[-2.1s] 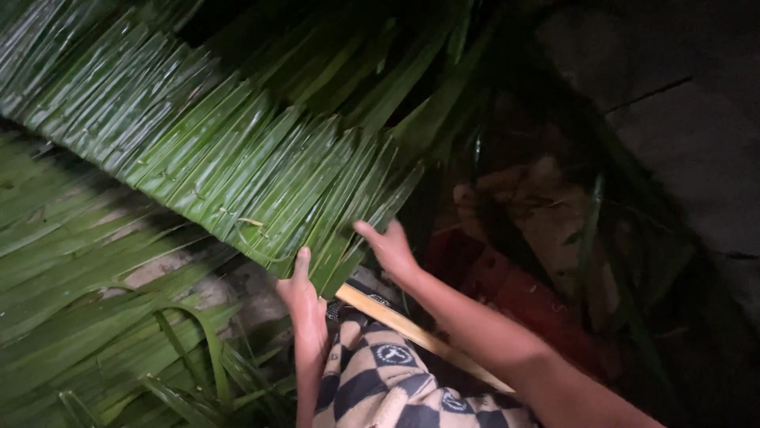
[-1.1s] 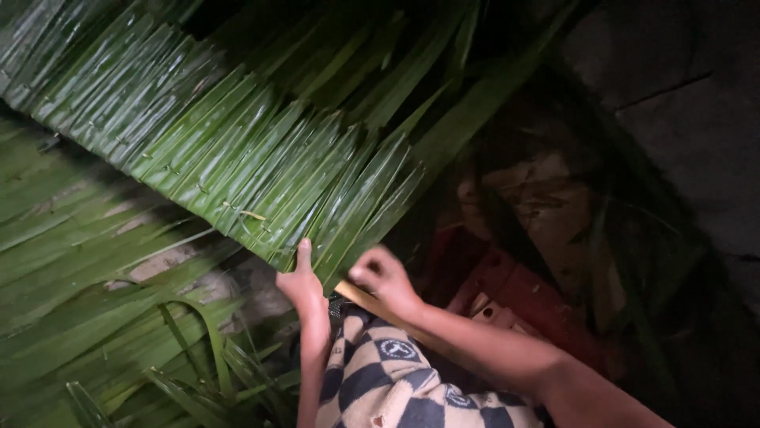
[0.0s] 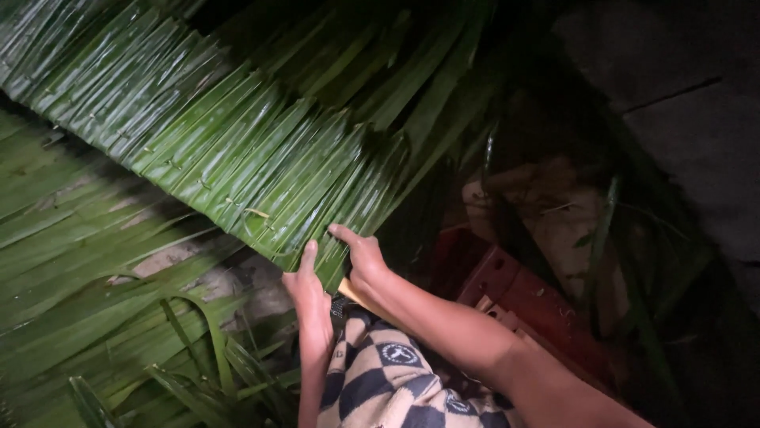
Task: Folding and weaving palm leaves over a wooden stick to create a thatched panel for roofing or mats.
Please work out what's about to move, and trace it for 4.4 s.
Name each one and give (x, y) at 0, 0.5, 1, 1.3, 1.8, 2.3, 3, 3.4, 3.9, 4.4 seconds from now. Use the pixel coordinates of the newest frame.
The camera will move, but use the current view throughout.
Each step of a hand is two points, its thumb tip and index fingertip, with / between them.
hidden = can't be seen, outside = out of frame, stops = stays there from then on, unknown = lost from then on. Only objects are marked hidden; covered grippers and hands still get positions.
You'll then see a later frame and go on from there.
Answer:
thin stitching strip: (259, 215) (259, 215) (259, 215) (259, 215) (259, 215) (259, 215) (259, 215) (244, 245) (285, 271) (301, 247)
left hand: (311, 239)/(298, 243) (278, 239)/(263, 241) (265, 242)/(271, 245) (287, 253)/(287, 246) (261, 241)/(251, 251) (277, 245)/(274, 248) (257, 248)/(238, 238) (235, 214)/(233, 214) (301, 256)/(292, 260) (296, 249)/(295, 254)

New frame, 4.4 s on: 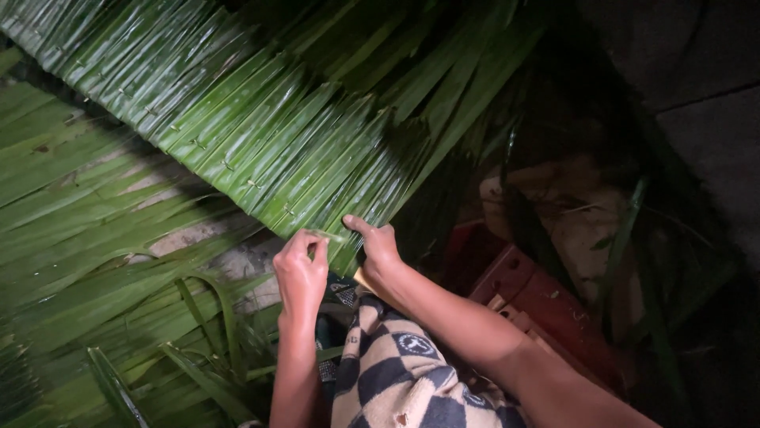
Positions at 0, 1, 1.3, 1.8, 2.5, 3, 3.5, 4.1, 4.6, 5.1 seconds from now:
left hand: (323, 238)/(322, 243) (309, 255)/(297, 246) (332, 255)/(330, 244) (352, 276)/(339, 262) (350, 282)/(349, 257) (353, 278)/(350, 265) (340, 261)/(343, 250) (351, 276)/(347, 240) (335, 291)/(332, 269) (333, 292)/(329, 275)

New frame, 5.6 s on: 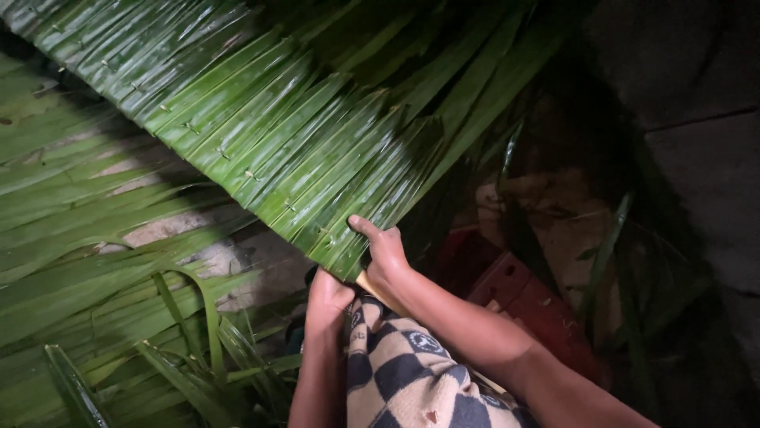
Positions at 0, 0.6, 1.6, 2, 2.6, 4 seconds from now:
woven palm leaf panel on a wooden stick: (236, 119) (215, 88) (215, 84) (196, 61) (200, 76) (184, 54)
thin stitching strip: hidden hidden (388, 296) (322, 200) (328, 202) (341, 218)
left hand: (357, 274)/(350, 261) (337, 247)/(333, 236) (377, 321)/(364, 296) (330, 229)/(346, 236) (343, 230)/(360, 245) (333, 234)/(336, 230)
right hand: (351, 218)/(362, 219) (328, 201)/(342, 205) (332, 200)/(333, 206) (326, 193)/(340, 201) (319, 190)/(331, 197) (308, 207)/(309, 238)

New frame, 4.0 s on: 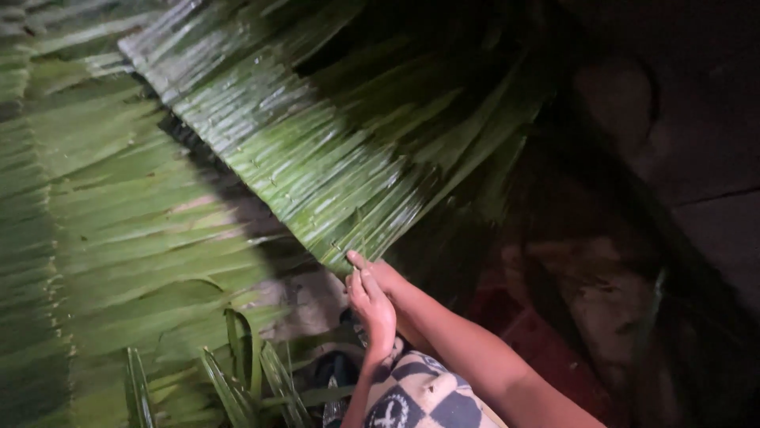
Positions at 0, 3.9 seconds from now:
woven palm leaf panel on a wooden stick: (279, 143) (237, 140)
thin stitching strip: (360, 235) (269, 246)

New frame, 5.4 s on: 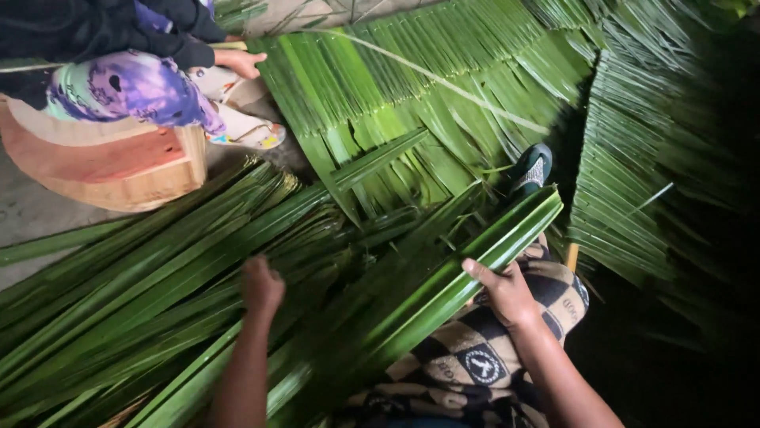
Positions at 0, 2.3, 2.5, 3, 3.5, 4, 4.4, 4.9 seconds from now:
bunch of long green palm leaves: (445, 291) hidden (478, 313) (433, 287) (452, 287) (477, 290) (484, 291) (471, 295)

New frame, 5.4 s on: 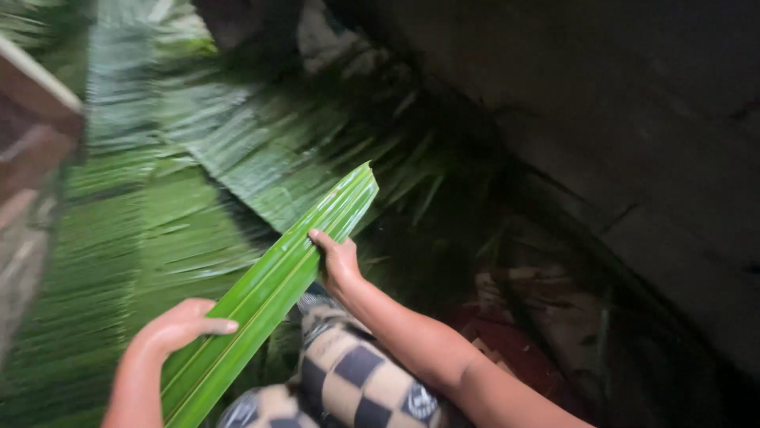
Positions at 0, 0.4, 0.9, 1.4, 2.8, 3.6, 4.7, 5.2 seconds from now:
bunch of long green palm leaves: (264, 297) (333, 253) (335, 241) (328, 244) (328, 246) (329, 241) (338, 228) (337, 230)
left hand: (227, 332)/(228, 328) (319, 266)/(315, 267) (334, 239)/(321, 244) (329, 237)/(317, 241) (334, 233)/(321, 240) (323, 237)/(309, 233) (344, 213)/(333, 218) (338, 230)/(336, 232)
right hand: (316, 236)/(317, 235) (360, 214)/(367, 218) (358, 209)/(363, 213) (350, 209)/(356, 215) (338, 227)/(346, 231) (343, 227)/(345, 232) (349, 223)/(353, 228) (395, 213)/(366, 227)

